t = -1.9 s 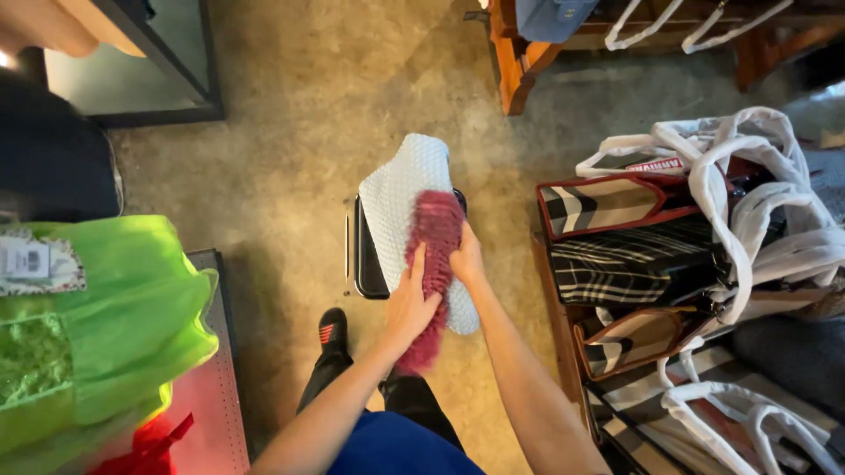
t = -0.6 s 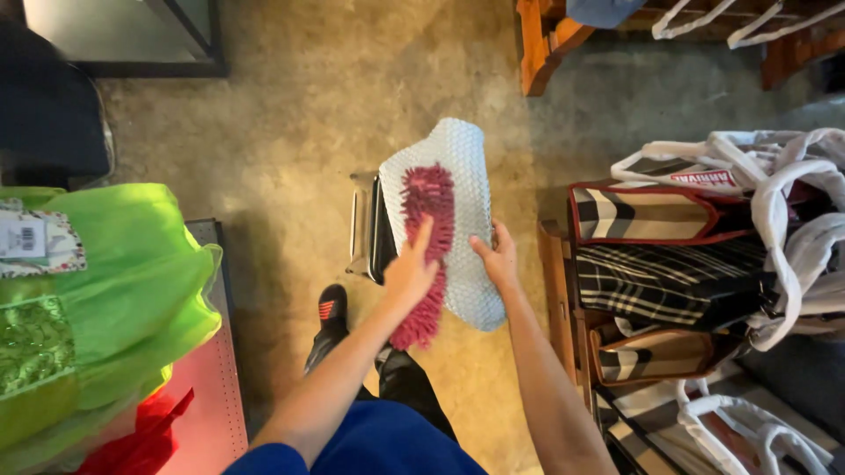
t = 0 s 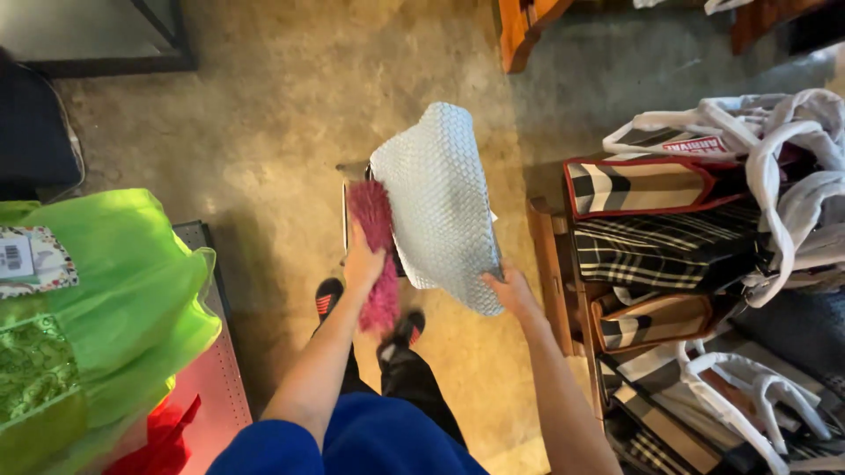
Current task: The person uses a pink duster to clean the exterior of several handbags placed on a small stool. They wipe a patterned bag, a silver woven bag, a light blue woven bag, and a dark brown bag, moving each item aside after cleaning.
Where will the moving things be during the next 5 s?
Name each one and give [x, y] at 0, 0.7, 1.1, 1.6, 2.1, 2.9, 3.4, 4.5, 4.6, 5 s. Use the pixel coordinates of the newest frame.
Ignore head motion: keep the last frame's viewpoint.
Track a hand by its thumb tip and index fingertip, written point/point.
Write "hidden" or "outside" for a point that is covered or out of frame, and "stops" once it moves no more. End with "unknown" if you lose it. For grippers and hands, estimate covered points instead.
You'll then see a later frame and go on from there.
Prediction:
pink fluffy duster: [375, 251] [456, 255] [460, 299] [456, 304] [400, 268] [428, 293] [460, 299] [422, 229] [396, 218] [398, 197]
light blue woven handbag: [440, 208] [413, 162] [427, 167] [432, 188] [438, 194] [441, 201] [421, 192] [416, 202] [429, 212] [438, 222]
left hand: [384, 241]/[352, 206] [464, 266]/[433, 227] [473, 311]/[441, 271] [455, 313]/[418, 291] [417, 274]/[372, 263] [430, 305]/[396, 275] [450, 312]/[437, 273] [414, 241]/[421, 201] [403, 228]/[389, 189] [402, 213]/[374, 171]
right hand: [483, 273]/[488, 260] [473, 232]/[472, 224] [479, 218]/[475, 214] [473, 214]/[474, 216] [473, 224]/[469, 224] [470, 243]/[472, 234] [463, 244]/[464, 233] [438, 230]/[450, 207] [437, 221]/[450, 203] [450, 206]/[454, 183]

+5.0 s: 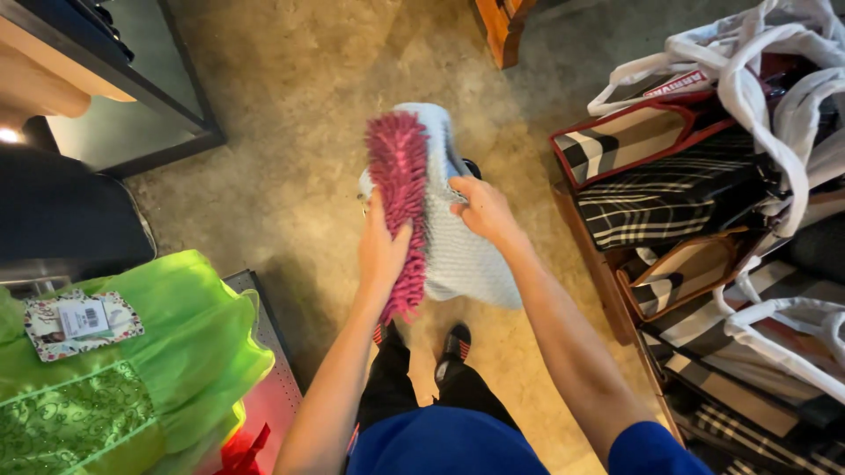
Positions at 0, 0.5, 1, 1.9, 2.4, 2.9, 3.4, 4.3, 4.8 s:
pink fluffy duster: [400, 208] [347, 235] [373, 248] [379, 267] [439, 308] [397, 292] [435, 243] [441, 198] [445, 262]
light blue woven handbag: [446, 224] [435, 208] [442, 207] [450, 203] [446, 204] [459, 222] [471, 208] [468, 236] [468, 214]
left hand: [407, 223]/[373, 189] [353, 233]/[326, 218] [371, 241]/[385, 249] [383, 270]/[370, 241] [431, 312]/[416, 268] [410, 287]/[397, 252] [430, 255]/[409, 213] [460, 191]/[456, 156] [436, 272]/[429, 230]
right hand: [454, 206]/[453, 184] [460, 215]/[447, 224] [440, 213]/[430, 207] [514, 252]/[517, 246] [459, 254]/[475, 234] [461, 261]/[466, 245] [476, 205]/[480, 190] [481, 226]/[483, 201] [463, 241]/[471, 228]

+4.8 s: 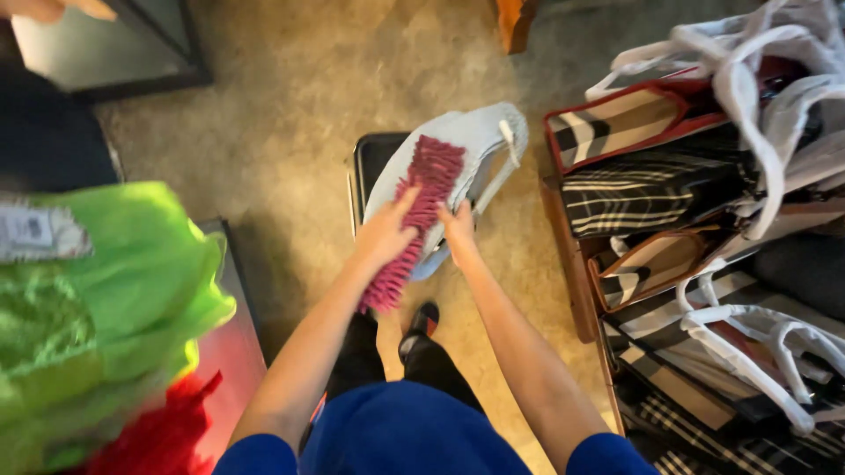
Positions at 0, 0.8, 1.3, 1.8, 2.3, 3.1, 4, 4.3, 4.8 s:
pink fluffy duster: [415, 219] [377, 279] [356, 255] [356, 262] [370, 247] [339, 196] [417, 196] [401, 174] [422, 191]
light blue woven handbag: [446, 178] [432, 196] [427, 205] [425, 222] [424, 235] [417, 157] [440, 213] [448, 215] [444, 225]
left hand: [404, 228]/[403, 184] [381, 278]/[346, 248] [356, 271]/[325, 236] [365, 258]/[352, 222] [380, 260]/[375, 213] [352, 204]/[312, 164] [410, 220]/[406, 165] [399, 190]/[409, 134] [425, 197]/[452, 158]
right hand: [438, 205]/[449, 194] [451, 191]/[451, 175] [446, 204]/[444, 185] [413, 278]/[413, 265] [454, 192]/[458, 193] [455, 183]/[459, 166] [474, 195]/[499, 166] [480, 214]/[492, 199] [484, 222]/[494, 198]

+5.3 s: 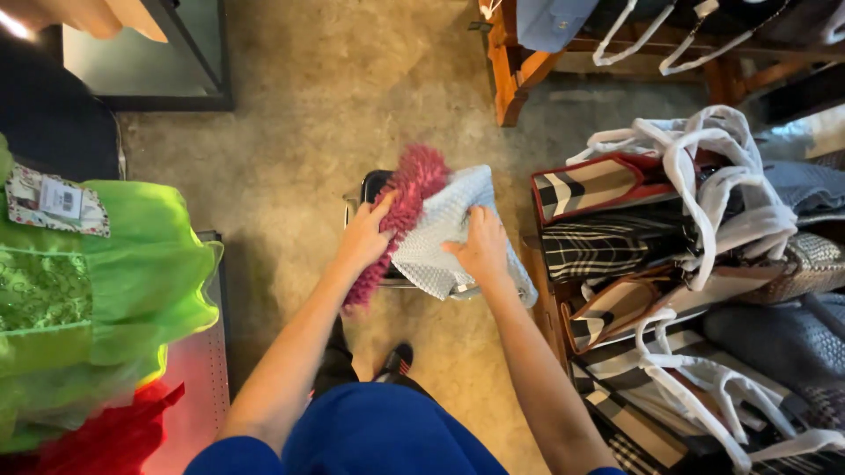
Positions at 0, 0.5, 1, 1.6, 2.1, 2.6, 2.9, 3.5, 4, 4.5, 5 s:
pink fluffy duster: [393, 222] [361, 203] [385, 187] [337, 234] [397, 205] [432, 220] [454, 239] [383, 279] [414, 256] [380, 219] [386, 200]
light blue woven handbag: [449, 235] [442, 230] [442, 233] [438, 236] [451, 235] [460, 252] [433, 232] [444, 232] [447, 215] [451, 204] [460, 194]
left hand: [395, 230]/[392, 188] [388, 206]/[398, 178] [393, 204]/[407, 173] [372, 227]/[374, 204] [400, 222]/[384, 181] [420, 242]/[413, 197] [440, 253]/[431, 209] [396, 268]/[384, 229] [422, 259]/[406, 219] [387, 226]/[368, 192] [392, 223]/[380, 199]
right hand: [446, 244]/[470, 209] [448, 260]/[474, 230] [445, 265]/[472, 235] [449, 272]/[477, 240] [479, 253]/[491, 244] [460, 211]/[477, 211] [464, 209]/[475, 203] [477, 235]/[484, 224] [465, 239]/[470, 226] [490, 201]/[494, 192] [503, 199]/[512, 185]

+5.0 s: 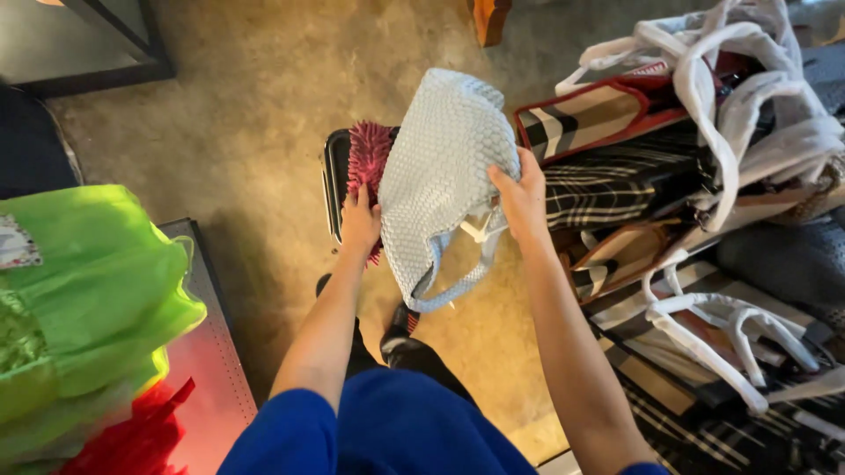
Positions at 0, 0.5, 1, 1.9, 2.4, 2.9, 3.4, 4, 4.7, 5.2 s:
pink fluffy duster: [368, 185] [358, 221] stops
light blue woven handbag: [442, 172] [420, 192] [431, 243] [484, 437] outside [701, 467] [797, 373] outside outside outside
left hand: [379, 208]/[362, 184] [417, 298]/[370, 274] [378, 361]/[374, 323] [427, 463]/[449, 441] outside outside [816, 421]/[817, 417] outside outside outside
right hand: [491, 170]/[498, 152] [472, 204]/[491, 152] [495, 264]/[493, 252] outside outside outside outside outside outside outside

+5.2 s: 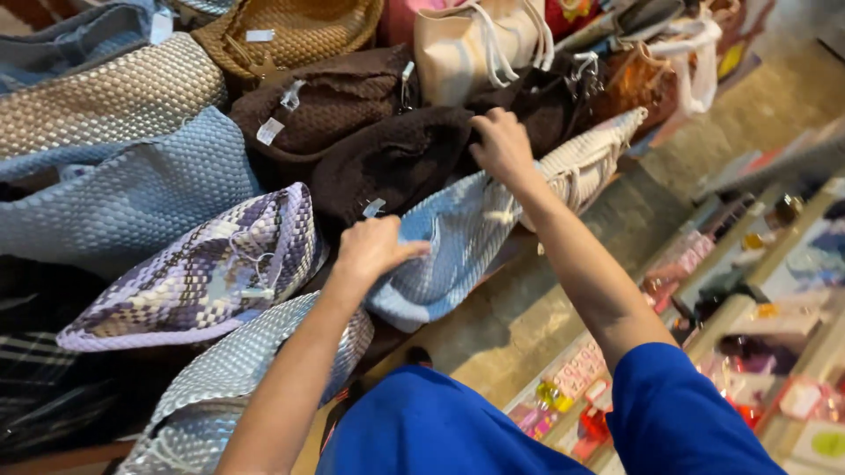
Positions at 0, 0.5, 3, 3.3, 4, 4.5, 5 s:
light blue woven handbag: [446, 248] [435, 269] hidden hidden hidden hidden hidden
dark brown handbag: [392, 158] [370, 179] hidden outside outside outside outside
left hand: [423, 246]/[391, 233] [338, 230]/[330, 203] unknown
right hand: [477, 146]/[477, 121] [429, 142]/[408, 128] unknown

